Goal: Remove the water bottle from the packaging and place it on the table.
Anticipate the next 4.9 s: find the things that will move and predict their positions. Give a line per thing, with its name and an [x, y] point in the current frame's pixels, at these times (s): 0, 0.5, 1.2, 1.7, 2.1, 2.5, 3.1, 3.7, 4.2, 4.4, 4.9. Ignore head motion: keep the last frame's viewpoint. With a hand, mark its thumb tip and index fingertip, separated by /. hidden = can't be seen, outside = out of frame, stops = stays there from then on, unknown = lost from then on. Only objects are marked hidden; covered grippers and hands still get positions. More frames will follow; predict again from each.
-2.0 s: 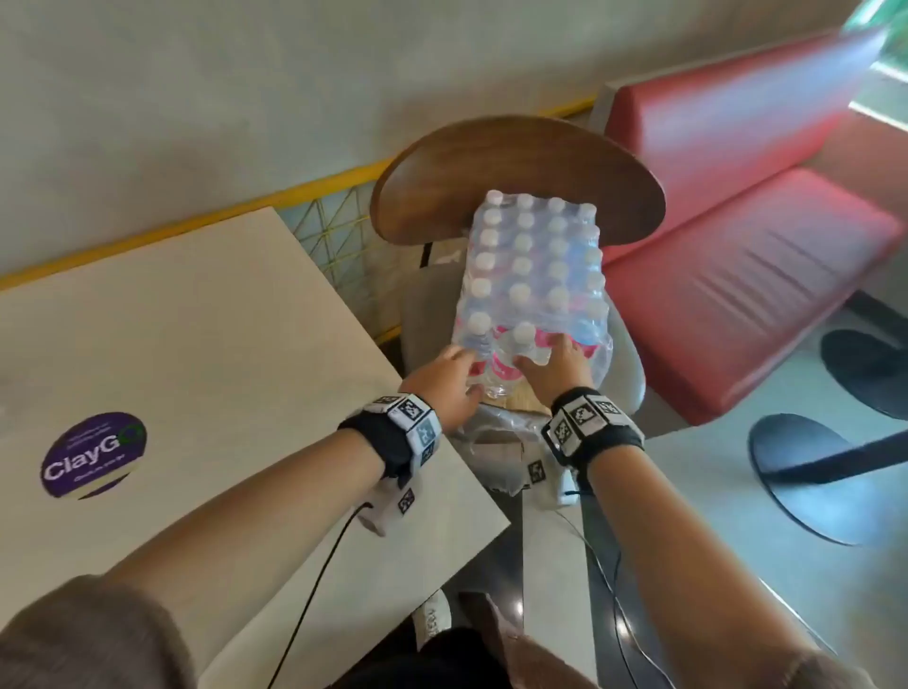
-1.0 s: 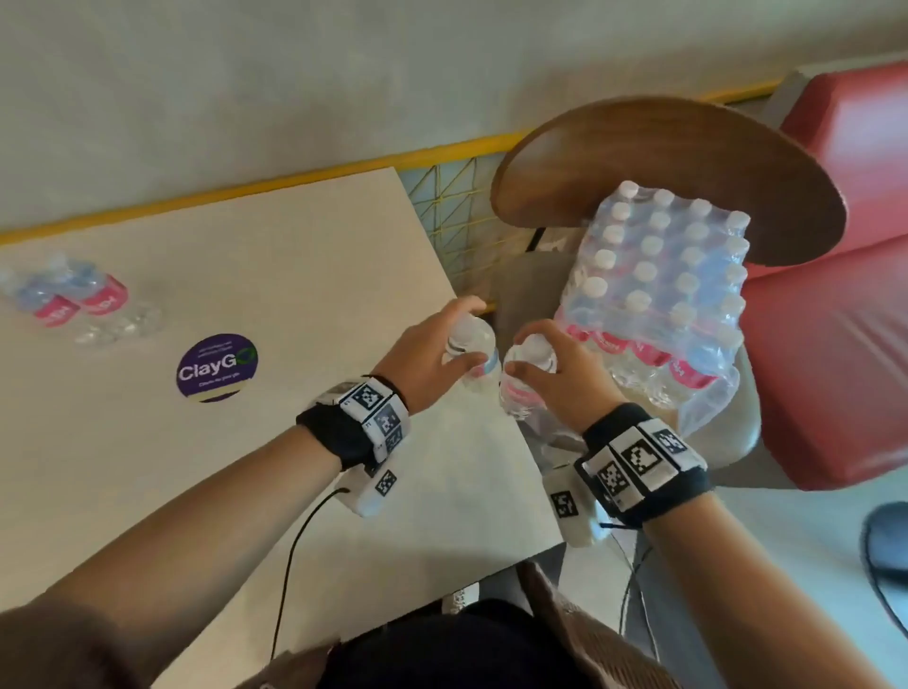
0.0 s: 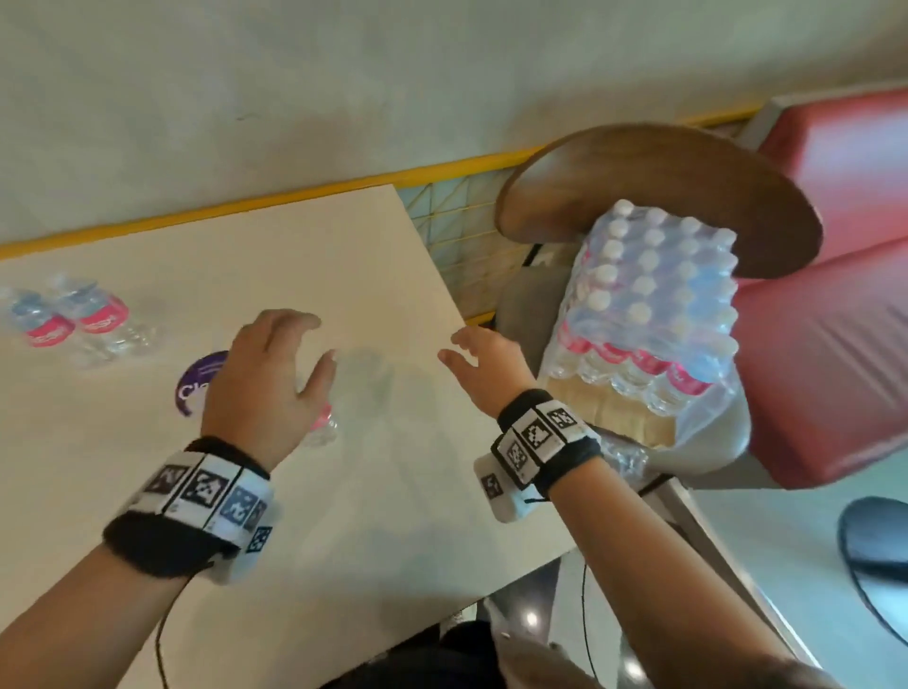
small water bottle: [624, 341] [624, 341] [631, 355] [633, 356] [632, 353] [640, 352] [628, 352] [596, 367] [594, 368] [590, 370] [496, 357]
small water bottle: [661, 349] [661, 349] [661, 349] [661, 349] [661, 349] [661, 349] [661, 349] [661, 349] [647, 344] [642, 366] [550, 379]
left hand: [331, 355]/[314, 322] [621, 386]/[595, 341] [600, 328]/[614, 307] [586, 340]/[597, 319] [604, 315]/[594, 305] [600, 325]/[591, 316] [614, 339]/[634, 318] [627, 378]/[620, 338] [625, 372]/[612, 338] [617, 363]/[604, 347] [518, 345]/[502, 329]
right hand: [439, 348]/[450, 340] [619, 369]/[652, 347] [626, 345]/[637, 328] [623, 349]/[638, 331] [622, 344]/[639, 327] [627, 347]/[640, 327] [619, 343]/[632, 334] [651, 345]/[644, 343] [647, 335]/[661, 333] [641, 349]/[654, 345] [555, 361]/[558, 333]

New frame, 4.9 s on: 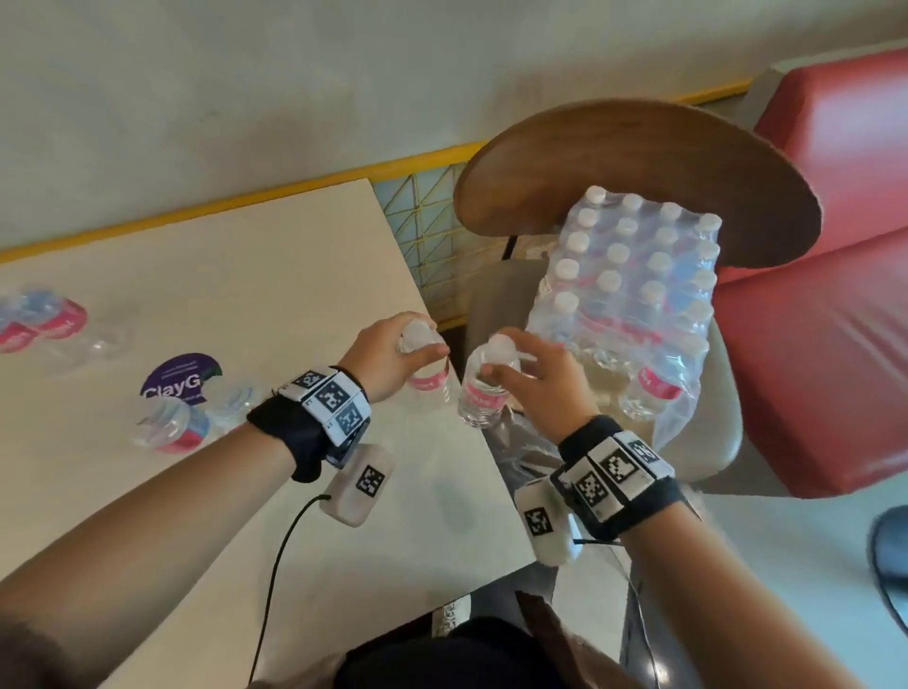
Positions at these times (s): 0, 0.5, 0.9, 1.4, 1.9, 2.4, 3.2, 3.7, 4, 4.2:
small water bottle: [426, 361] [291, 372] [288, 372] stops
small water bottle: [487, 384] [329, 397] [328, 389] stops
small water bottle: [664, 376] [664, 376] [664, 376] [667, 370] [669, 372] [610, 377] [473, 376] [351, 443] [203, 502] [157, 505]
small water bottle: [558, 321] [558, 321] [558, 321] [558, 321] [558, 321] [558, 321] [558, 345] [443, 428] [288, 467] [240, 469]
left hand: [449, 348]/[437, 331] [305, 345]/[289, 336] [313, 305]/[291, 256] [578, 389]/[578, 354] [599, 370]/[593, 340] [619, 386]/[604, 344] [498, 382]/[483, 348] [382, 452]/[366, 409] [247, 501]/[215, 469] [198, 496]/[156, 474]
right hand: [485, 365]/[493, 334] [312, 386]/[313, 359] [460, 356]/[451, 353] [629, 364]/[661, 376] [628, 353]/[646, 367] [591, 378]/[608, 381] [556, 336]/[574, 330] [419, 437]/[423, 405] [265, 492]/[261, 455] [214, 496]/[210, 454]

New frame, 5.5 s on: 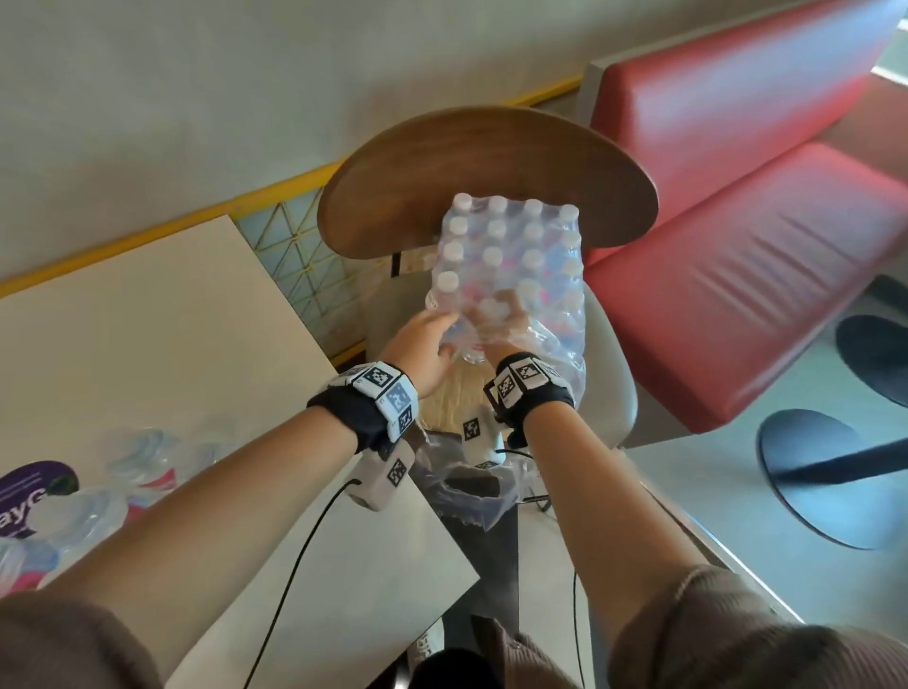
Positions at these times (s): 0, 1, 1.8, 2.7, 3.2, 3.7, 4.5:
small water bottle: [490, 321] [432, 394] [269, 524] [116, 587] stops
small water bottle: [529, 303] [527, 312] [460, 438] [214, 520] stops
small water bottle: [445, 296] [445, 296] [445, 296] [445, 296] [445, 296] [470, 315] [469, 368]
left hand: [448, 341]/[453, 306] [456, 415]/[434, 368] [324, 537]/[295, 478] [196, 569]/[150, 512] [437, 386]/[406, 307] [439, 366]/[426, 397] [488, 394]/[468, 347]
right hand: [481, 367]/[495, 337] [500, 364]/[522, 333] [459, 425]/[456, 402] [222, 514]/[228, 454] unknown

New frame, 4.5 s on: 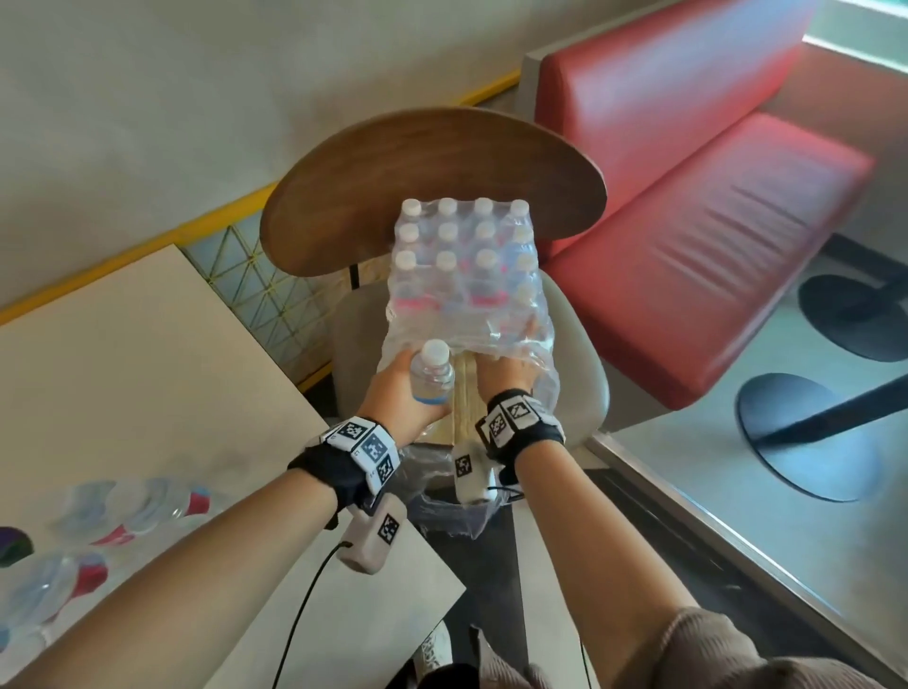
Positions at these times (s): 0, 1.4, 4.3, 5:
small water bottle: [431, 376] [179, 684] hidden hidden
small water bottle: [522, 315] [282, 552] hidden hidden
small water bottle: [487, 278] [487, 278] [415, 377] [397, 393]
small water bottle: [445, 278] [445, 278] [445, 278] [452, 328]
left hand: [452, 401]/[428, 355] outside/[198, 625] [435, 394]/[422, 372] [425, 413]/[410, 366]
right hand: [493, 351]/[506, 347] [260, 607]/[238, 545] unknown

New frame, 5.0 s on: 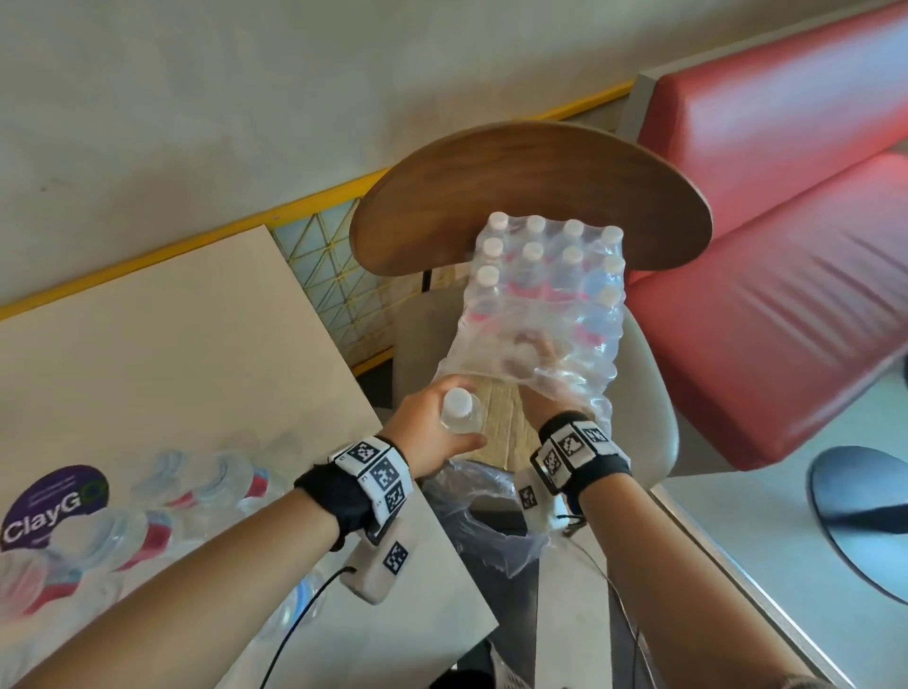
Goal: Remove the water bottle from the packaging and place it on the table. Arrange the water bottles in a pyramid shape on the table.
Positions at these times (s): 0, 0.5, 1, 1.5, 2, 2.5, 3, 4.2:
small water bottle: [19, 588] [19, 588] [19, 588] [19, 588] [15, 590] [32, 534] stops
small water bottle: [116, 540] [116, 540] [116, 540] [116, 540] [109, 536] [111, 515] [104, 513] [104, 513]
small water bottle: [180, 576] [180, 576] [180, 576] [180, 576] [180, 576] [180, 576] [170, 586] [157, 556]
small water bottle: [461, 412] [277, 613] outside outside outside stops
small water bottle: [528, 355] [416, 548] [282, 652] [274, 628] [274, 628] [274, 628] [274, 628] [223, 622]
left hand: [489, 439]/[479, 387] [334, 649]/[323, 560] outside outside/[153, 675] outside outside outside outside
right hand: [511, 378]/[509, 366] [411, 554]/[407, 530] [275, 677]/[254, 655] [216, 645]/[204, 575] [59, 557]/[25, 524] [53, 506]/[50, 494] [152, 586]/[135, 558] outside/[214, 565]

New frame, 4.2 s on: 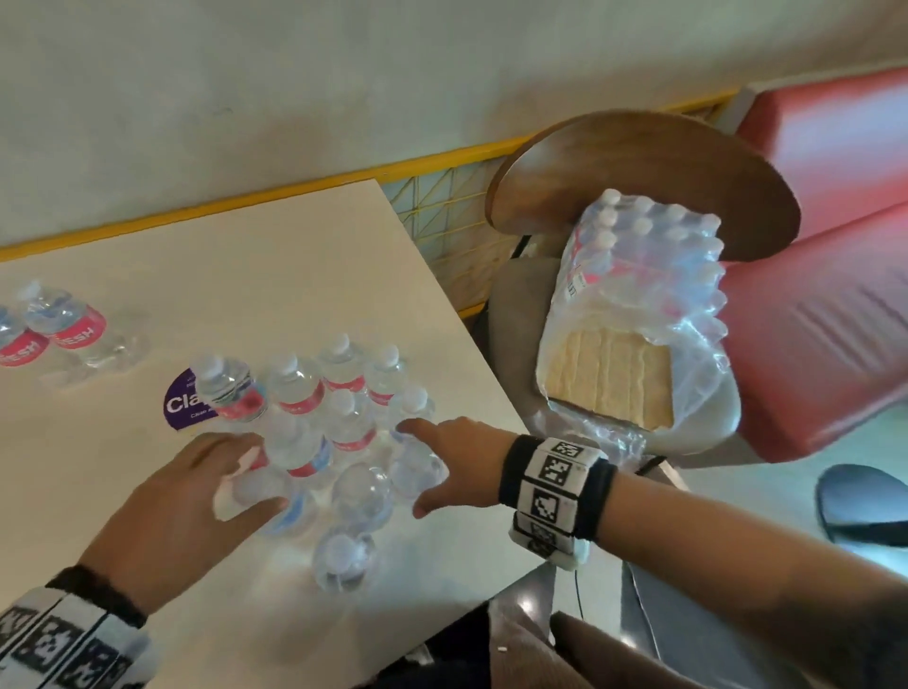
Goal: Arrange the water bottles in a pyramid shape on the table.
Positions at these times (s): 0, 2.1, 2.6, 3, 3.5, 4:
small water bottle: [701, 315] [605, 322] [606, 332] [604, 346] [533, 358] [143, 410]
small water bottle: [594, 260] [594, 260] [578, 303] [562, 343] [539, 401] [453, 424]
left hand: [278, 517]/[278, 457] [619, 344]/[593, 325] [617, 353]/[599, 319] [613, 367]/[600, 324] [547, 380]/[519, 326] [176, 411]/[106, 333]
right hand: [409, 510]/[402, 428] [599, 313]/[588, 324] unknown

